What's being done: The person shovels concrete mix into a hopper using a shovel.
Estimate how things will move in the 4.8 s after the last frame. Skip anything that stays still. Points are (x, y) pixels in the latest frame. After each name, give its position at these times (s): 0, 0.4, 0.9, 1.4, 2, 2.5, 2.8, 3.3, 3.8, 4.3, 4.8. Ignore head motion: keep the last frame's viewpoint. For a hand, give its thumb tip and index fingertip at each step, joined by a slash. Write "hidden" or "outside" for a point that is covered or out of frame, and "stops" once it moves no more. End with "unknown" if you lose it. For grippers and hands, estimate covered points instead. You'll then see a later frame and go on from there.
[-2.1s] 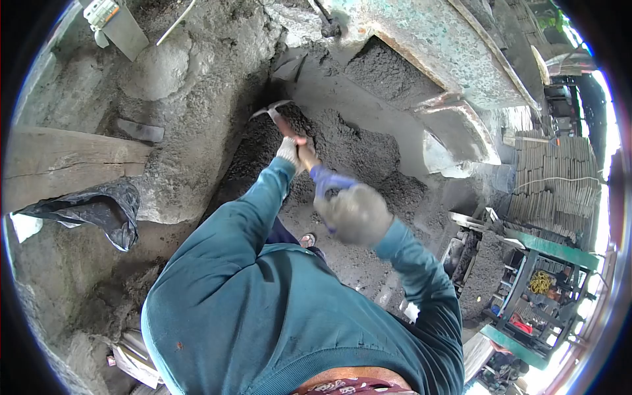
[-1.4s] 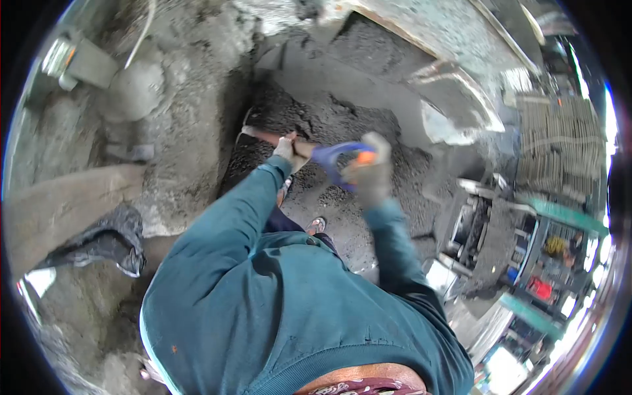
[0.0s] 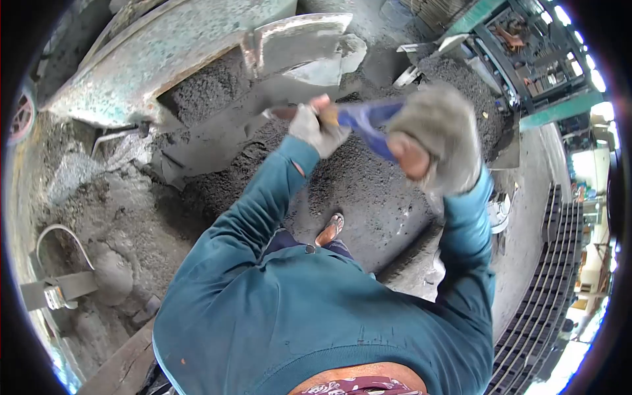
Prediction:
shovel with wooden shaft and blue D-grip: (311, 115) (328, 124) (344, 172) (364, 116) (391, 186) (416, 197) (449, 195) (440, 172) (473, 133) (482, 149) (451, 205)
left hand: (327, 98)/(340, 101) (316, 116)/(320, 119) (362, 198)/(361, 201) (353, 116)/(354, 123) (357, 149)/(358, 158) (438, 212)/(433, 211) (470, 193)/(465, 193) (464, 180)/(460, 177) (485, 127)/(481, 125) (496, 140)/(492, 138) (475, 207)/(473, 204)
right hand: (393, 137)/(400, 132) (343, 148)/(347, 144) (376, 237)/(378, 231) (387, 154)/(396, 154) (451, 266)/(457, 265) (355, 322)/(357, 322) (394, 318)/(392, 318) (418, 303)/(416, 304) (450, 228)/(446, 230) (448, 253)/(448, 253) (385, 333)/(385, 327)

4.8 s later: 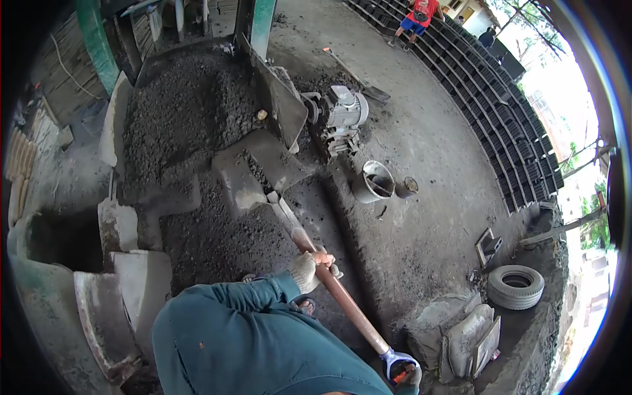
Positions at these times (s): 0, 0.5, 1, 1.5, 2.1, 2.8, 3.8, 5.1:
shovel with wooden shaft and blue D-grip: (311, 252) (245, 156) (374, 239) (279, 260) (208, 144) (282, 331) outside (296, 379)
left hand: (328, 254)/(322, 254) (236, 107)/(234, 111) (298, 165)/(333, 188) (217, 238)/(293, 234) (186, 107)/(193, 113) (256, 334)/(262, 337) outside (380, 385)/(381, 378)
right hand: (404, 363)/(400, 357) (320, 271)/(323, 270) (531, 327)/(539, 316) unknown

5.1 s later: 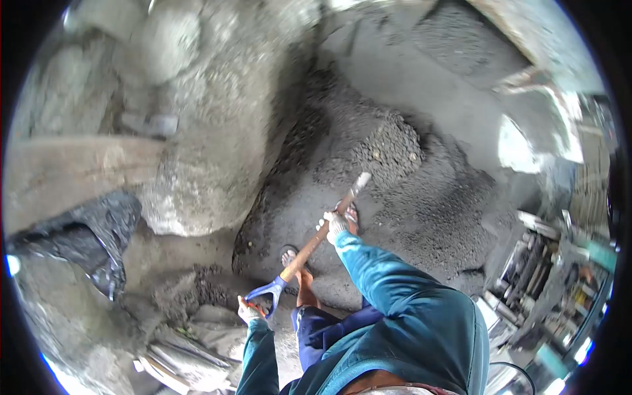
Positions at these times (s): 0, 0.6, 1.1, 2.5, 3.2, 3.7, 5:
shovel with wooden shaft and blue D-grip: (336, 215) (556, 298) (402, 254) (463, 252) (532, 331) (381, 273) (529, 295)
left hand: (238, 297)/(249, 304) (512, 339)/(513, 321) (265, 288)/(275, 303) (314, 271)/(320, 286) (463, 353)/(472, 344) (270, 333)/(275, 342) (462, 300)/(444, 309)
right hand: (326, 212)/(330, 212) (569, 277)/(566, 274) (411, 237)/(410, 238) (464, 244)/(464, 244) (542, 318)/(541, 314) (363, 265)/(364, 266) (533, 277)/(530, 279)

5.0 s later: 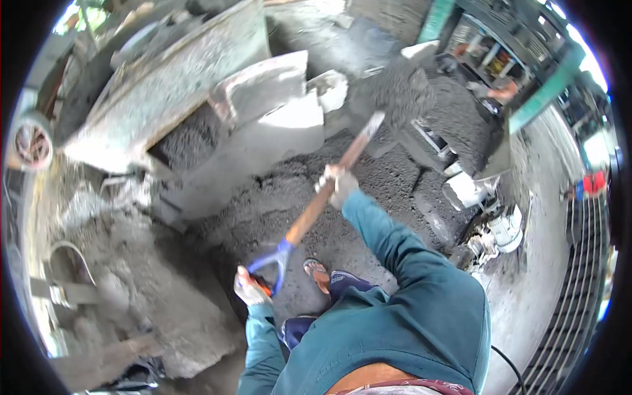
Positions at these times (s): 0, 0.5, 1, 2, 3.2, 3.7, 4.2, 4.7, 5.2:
shovel with wooden shaft and blue D-grip: (334, 183) (435, 148) (318, 218) (231, 244) (213, 254) (198, 252) (252, 276) (347, 261) (393, 214)
left hand: (241, 269)/(252, 279) (378, 240)/(374, 231) (237, 326)/(232, 319) (238, 228)/(240, 229) (236, 235)/(240, 237) (211, 238)/(214, 238) (244, 269)/(247, 269) (343, 244)/(339, 245) (399, 217)/(395, 217)
right hand: (331, 168)/(332, 172) (442, 124)/(438, 123) (309, 216)/(306, 211) (264, 215)/(250, 195) (248, 259)/(233, 253) (209, 234)/(210, 220) (297, 268)/(304, 246) (418, 332)/(421, 329) (420, 301)/(419, 303)

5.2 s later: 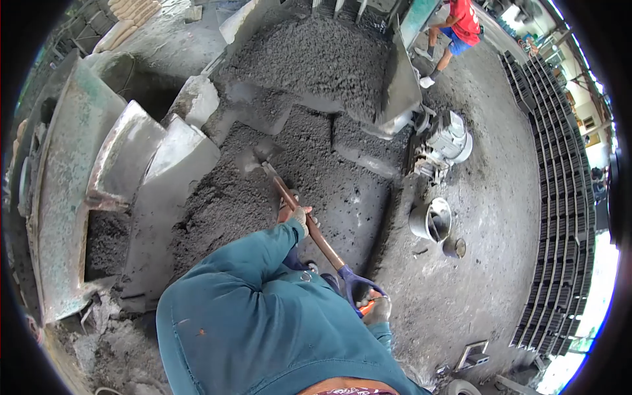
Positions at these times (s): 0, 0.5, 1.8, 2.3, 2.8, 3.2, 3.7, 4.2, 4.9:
shovel with wooden shaft and blue D-grip: (298, 212) (322, 145) (314, 147) (306, 191) (314, 247) (325, 256) (288, 211) (295, 271) (296, 241)
left hand: (310, 207)/(307, 209) (308, 110)/(306, 113) (327, 155)/(327, 157) (313, 190)/(314, 194) (323, 247)/(323, 252) (338, 264)/(337, 267) (294, 212)/(293, 215) (300, 253)/(297, 261) (310, 237)/(308, 242)
right hand: (371, 289)/(371, 292) (330, 148)/(335, 147) (362, 192)/(361, 195) (356, 237)/(361, 229) (374, 313)/(381, 307) (364, 318)/(366, 316) (326, 268)/(333, 265) (362, 347)/(368, 344) (374, 307)/(378, 304)

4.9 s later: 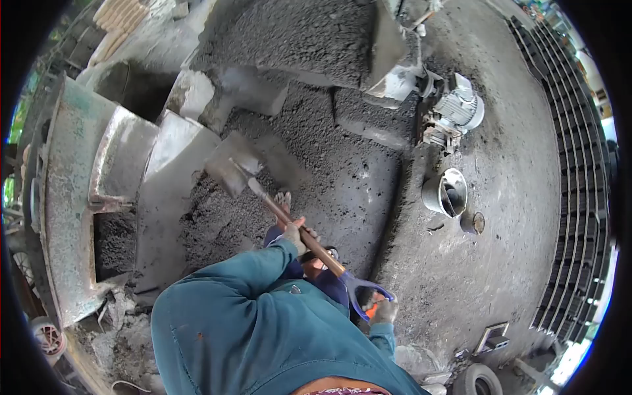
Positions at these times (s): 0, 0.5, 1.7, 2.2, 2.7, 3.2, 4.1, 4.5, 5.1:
shovel with wooden shaft and blue D-grip: (289, 223) (298, 140) (286, 234) (327, 14) (252, 87) (281, 173) (287, 130) (284, 207) (278, 201)
left hand: (305, 218)/(303, 224) (318, 146)/(317, 147) (292, 219)/(294, 228) outside (237, 69)/(249, 80) (298, 174)/(299, 178) (290, 125)/(290, 127) (270, 187)/(275, 192) (280, 186)/(278, 187)
right hand: (376, 294)/(381, 291) (353, 152)/(355, 152) (396, 299)/(395, 300) (454, 250)/(470, 251) (381, 232)/(386, 229) (360, 223)/(364, 223) (344, 138)/(347, 137) (382, 245)/(388, 241) (356, 317)/(358, 314)

